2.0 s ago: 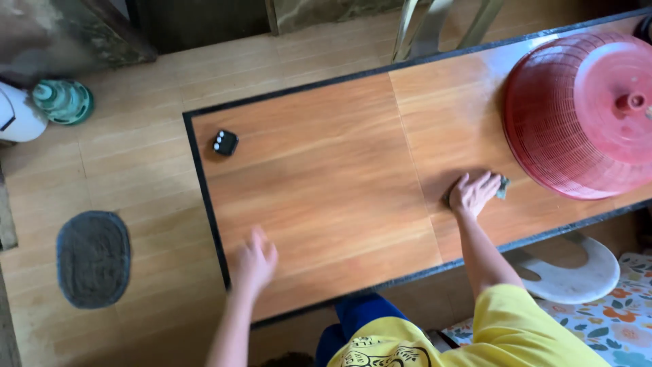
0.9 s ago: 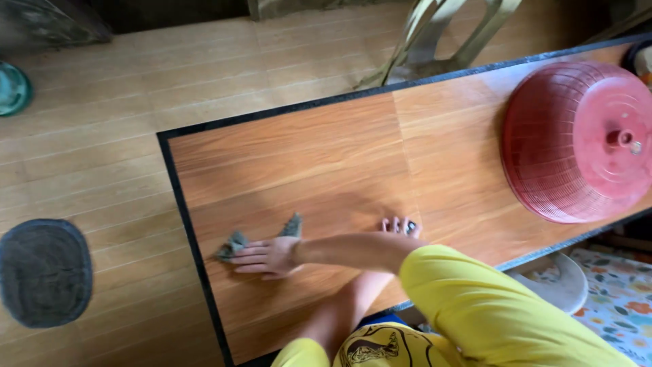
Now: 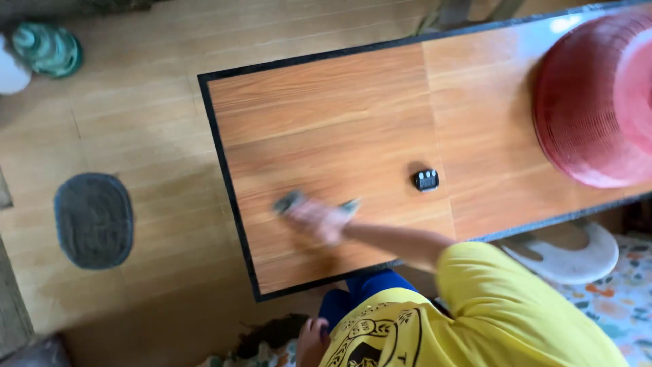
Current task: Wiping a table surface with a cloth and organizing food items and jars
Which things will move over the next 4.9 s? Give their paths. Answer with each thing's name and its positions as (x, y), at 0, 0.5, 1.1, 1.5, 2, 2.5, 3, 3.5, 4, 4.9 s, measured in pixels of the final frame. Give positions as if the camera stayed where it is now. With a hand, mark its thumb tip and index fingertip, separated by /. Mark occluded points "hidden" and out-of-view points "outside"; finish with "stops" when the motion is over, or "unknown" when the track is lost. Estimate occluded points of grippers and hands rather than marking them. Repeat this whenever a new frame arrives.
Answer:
gray-green cloth: (308, 207) (261, 260) (463, 203) (371, 219) (365, 100) (290, 86) (339, 236) (290, 158) (300, 110) (480, 46)
left hand: (326, 330)/(328, 318) (285, 358)/(284, 361) (270, 331)/(273, 331) (296, 307)/(298, 307) (265, 336)/(266, 347) (143, 333)/(147, 331) (88, 222)/(93, 223) (72, 109)/(78, 114) outside outside
right hand: (295, 193)/(281, 186) (259, 282)/(248, 262) (473, 200)/(486, 183) (354, 228)/(363, 207) (372, 95)/(371, 72) (249, 89)/(263, 64) (323, 218)/(343, 213) (276, 121)/(305, 128) (295, 88)/(317, 99) (483, 19)/(503, 43)

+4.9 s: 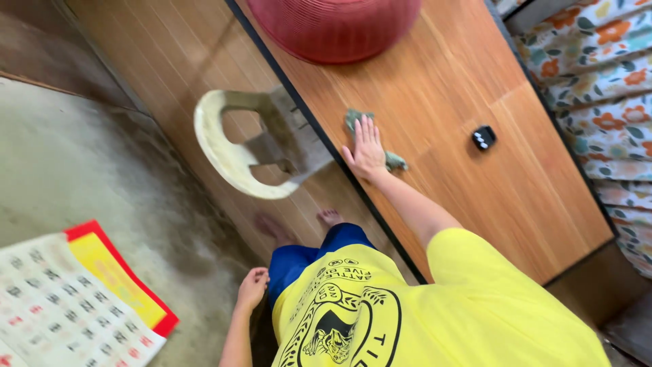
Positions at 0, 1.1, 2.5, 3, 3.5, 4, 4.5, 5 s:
gray-green cloth: (371, 141) (292, 75) (323, 19) (325, 4) (335, 10) outside outside (366, 76)
red plastic dome food cover: (334, 18) (334, 18) (358, 28) (353, 43) (358, 37) outside (374, 10) (378, 31)
left hand: (266, 273)/(269, 272) (171, 154)/(174, 153) outside outside outside outside outside outside
right hand: (344, 146)/(359, 120) (269, 72)/(264, 46) (337, 20)/(356, 15) (329, 5)/outside (343, 15)/(359, 4) outside outside (359, 80)/(362, 89)

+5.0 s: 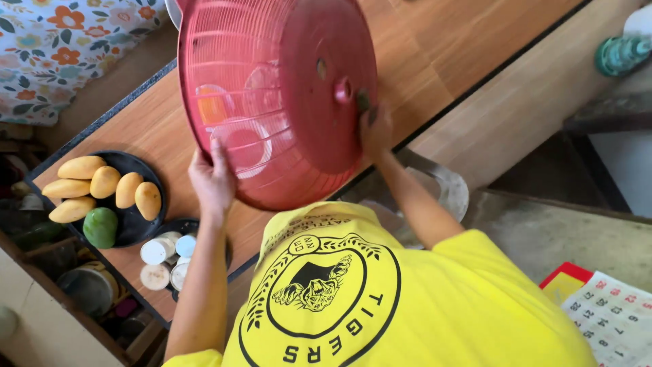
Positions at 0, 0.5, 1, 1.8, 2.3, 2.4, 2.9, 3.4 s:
gray-green cloth: (365, 103) (367, 83) (369, 65) (415, 125) (416, 125) (415, 124) (413, 122) (411, 120)
red plastic dome food cover: (280, 97) (311, 85) (295, 81) (344, 88) (318, 107) (322, 105) (325, 108) (320, 111)
left hand: (217, 139)/(226, 146) (283, 100)/(273, 91) (270, 112)/(261, 104) (290, 110)/(292, 135) (239, 143)/(244, 133) (238, 148)/(242, 141) (243, 155)/(236, 142) (236, 164)/(241, 157)
right hand: (370, 109)/(377, 107) (374, 17)/(373, 19) (375, 30)/(372, 31) (419, 119)/(416, 104) (427, 108)/(427, 111) (412, 100)/(418, 101) (403, 80)/(409, 71) (373, 113)/(374, 101)

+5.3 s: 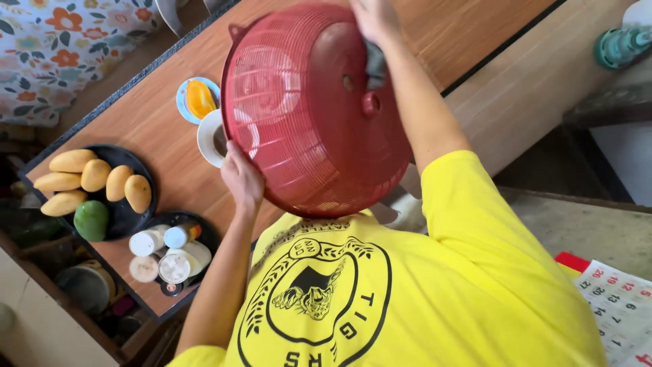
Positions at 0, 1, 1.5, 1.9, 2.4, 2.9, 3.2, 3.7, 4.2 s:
gray-green cloth: hidden (371, 177) (353, 166) (329, 176) (262, 197) (183, 178) (265, 211) (282, 236) (246, 262)
red plastic dome food cover: (316, 110) (292, 97) (245, 99) (251, 96) (235, 95) (234, 99) (226, 122) (180, 178) (180, 178)
left hand: (226, 140)/(248, 164) (206, 127)/(231, 137) (187, 159)/(200, 158) (211, 165)/(213, 158) (224, 166)/(219, 159) (209, 153)/(213, 155) (207, 168)/(212, 173) (127, 295)/(96, 292) (169, 271)/(134, 255)

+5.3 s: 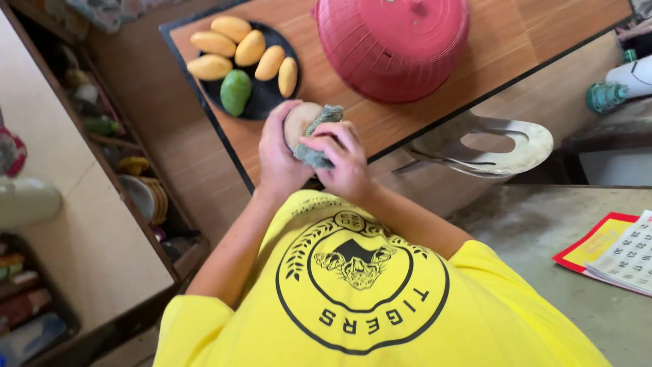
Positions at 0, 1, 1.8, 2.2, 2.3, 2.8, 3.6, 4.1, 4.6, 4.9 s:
gray-green cloth: (320, 137) (323, 144) (344, 113) (306, 190) (313, 198) (374, 179) (381, 189) (380, 163) (286, 149) (282, 156)
jar with beige lid: (303, 126) (305, 153) (311, 142) (307, 132) (317, 138) (250, 124) (242, 135) stops
jar with white lid: (301, 122) (301, 122) (301, 122) (301, 122) (301, 122) (301, 122) (295, 121) (288, 120) (293, 126) (291, 133)
left hand: (322, 150)/(295, 104) (323, 179)/(302, 123) (337, 174)/(307, 113) (336, 157)/(310, 104) (343, 164)/(317, 109) (269, 138)/(235, 112) (301, 141)/(280, 111) (301, 133)/(280, 107) (306, 144)/(287, 112) (305, 149)/(287, 116)
right hand: (308, 146)/(304, 137) (316, 157)/(312, 146) (339, 114)/(333, 112) (316, 119)/(299, 130) (322, 120)/(306, 133) (383, 154)/(370, 162) (381, 181)/(379, 179) (386, 168)/(381, 144) (290, 143)/(288, 135) (286, 149)/(285, 145)

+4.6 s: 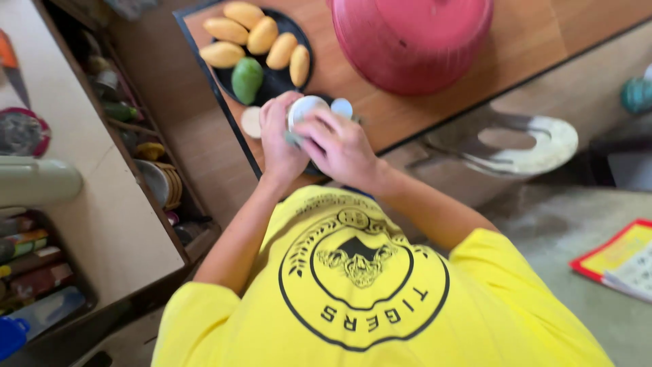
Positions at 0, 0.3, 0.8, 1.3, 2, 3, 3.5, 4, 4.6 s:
gray-green cloth: (297, 137) (293, 142) (343, 120) (353, 104) (344, 133) (446, 174) (432, 180) (432, 117) (409, 74)
jar with white lid: (307, 113) (303, 121) (322, 135) (334, 139) (314, 91) (336, 65) stops
small jar with light blue lid: (341, 108) (341, 108) (341, 108) (341, 108) (341, 108) (341, 108) (350, 109) (396, 67) (421, 45)
left hand: (319, 132)/(301, 99) (318, 137)/(300, 103) (331, 154)/(312, 106) (346, 170)/(314, 107) (309, 92)/(300, 82) (319, 98)/(317, 83) (339, 125)/(354, 106) (380, 95)/(385, 62) (401, 79)/(400, 49)
right hand: (302, 130)/(300, 122) (297, 136)/(297, 132) (329, 120)/(335, 121) (341, 103)/(336, 103) (341, 116)/(347, 117) (447, 163)/(451, 164) (428, 171)/(433, 167) (437, 105)/(441, 101) (419, 59)/(416, 65)

